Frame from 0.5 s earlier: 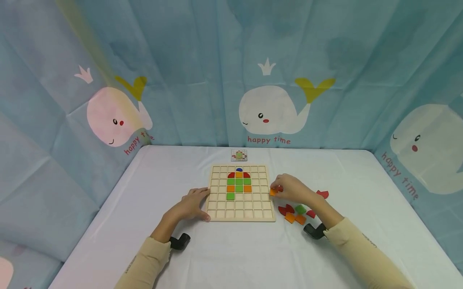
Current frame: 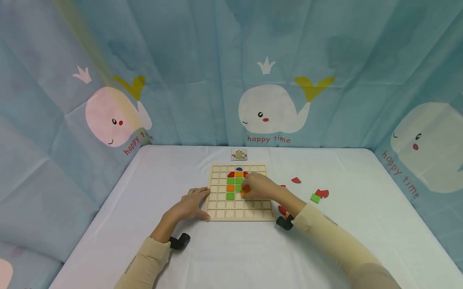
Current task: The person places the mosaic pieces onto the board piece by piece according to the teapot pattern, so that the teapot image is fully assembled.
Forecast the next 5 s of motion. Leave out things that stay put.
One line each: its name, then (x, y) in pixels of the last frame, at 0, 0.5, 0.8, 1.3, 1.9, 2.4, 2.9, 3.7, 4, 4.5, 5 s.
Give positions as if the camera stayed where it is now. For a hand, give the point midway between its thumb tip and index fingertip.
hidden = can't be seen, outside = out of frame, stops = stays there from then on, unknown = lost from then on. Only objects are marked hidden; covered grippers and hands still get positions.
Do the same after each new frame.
green square tile: (300, 209) (300, 209) (300, 209) (300, 209) (300, 209) (300, 209) (300, 209) (300, 209) (300, 209) (299, 206) (290, 201)
right hand: (239, 196) (232, 198) (233, 199) (249, 193) (281, 196) (291, 201) (295, 209) (297, 212) (296, 212) (295, 211) (286, 205)

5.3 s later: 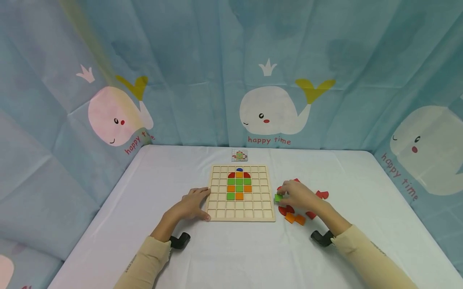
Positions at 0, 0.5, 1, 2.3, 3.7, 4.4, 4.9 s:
green square tile: (279, 198) (261, 196) (249, 195) stops
orange square tile: (300, 220) (300, 220) (300, 220) (300, 220) (299, 217) (293, 210) (270, 202)
right hand: (274, 202) (257, 199) (244, 198) (269, 200) (295, 223) (287, 214) (263, 205)

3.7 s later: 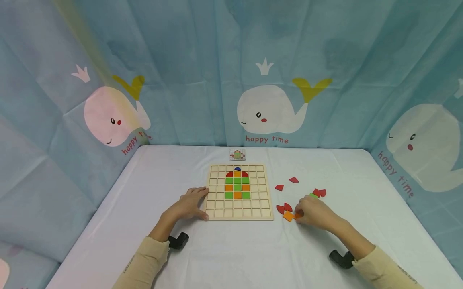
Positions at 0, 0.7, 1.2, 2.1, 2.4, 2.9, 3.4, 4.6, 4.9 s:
orange square tile: (297, 215) (291, 209) (268, 200) (233, 201) (229, 202) stops
right hand: (293, 221) (285, 213) (261, 204) (225, 206) (222, 207) (224, 206) (243, 197) (306, 199) (305, 200)

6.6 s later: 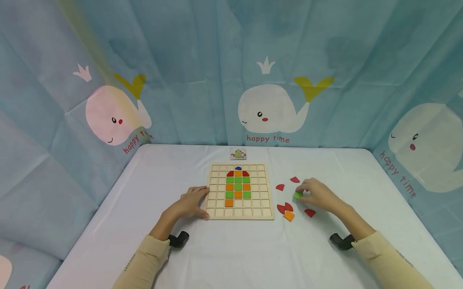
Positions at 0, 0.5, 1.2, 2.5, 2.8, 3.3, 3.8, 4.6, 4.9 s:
green square tile: (298, 195) (282, 193) (254, 196) (237, 203) stops
right hand: (294, 198) (277, 196) (249, 201) (233, 206) (246, 201) (274, 206) (284, 221) (284, 220) (280, 214)

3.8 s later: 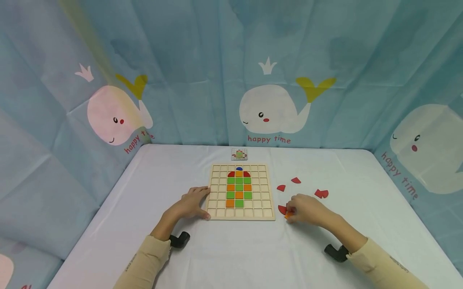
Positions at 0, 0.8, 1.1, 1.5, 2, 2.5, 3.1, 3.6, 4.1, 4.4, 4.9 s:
orange square tile: (289, 215) (290, 214) (286, 210) (280, 206) (264, 203) (250, 202) stops
right hand: (285, 221) (286, 220) (281, 215) (274, 210) (258, 207) (243, 206) (241, 208) (253, 198) (274, 191) stops

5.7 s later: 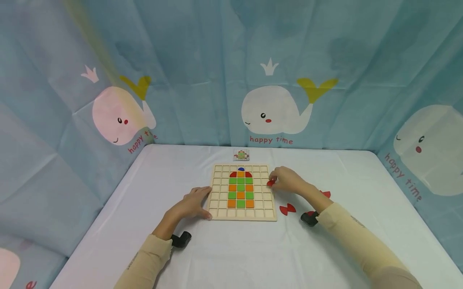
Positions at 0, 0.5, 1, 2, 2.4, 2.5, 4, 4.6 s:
red quarter-circle tile: (271, 183) (244, 180) (224, 183) (215, 189) stops
right hand: (266, 186) (240, 183) (220, 185) (213, 188) (230, 177) (234, 176) (311, 193) (316, 198)

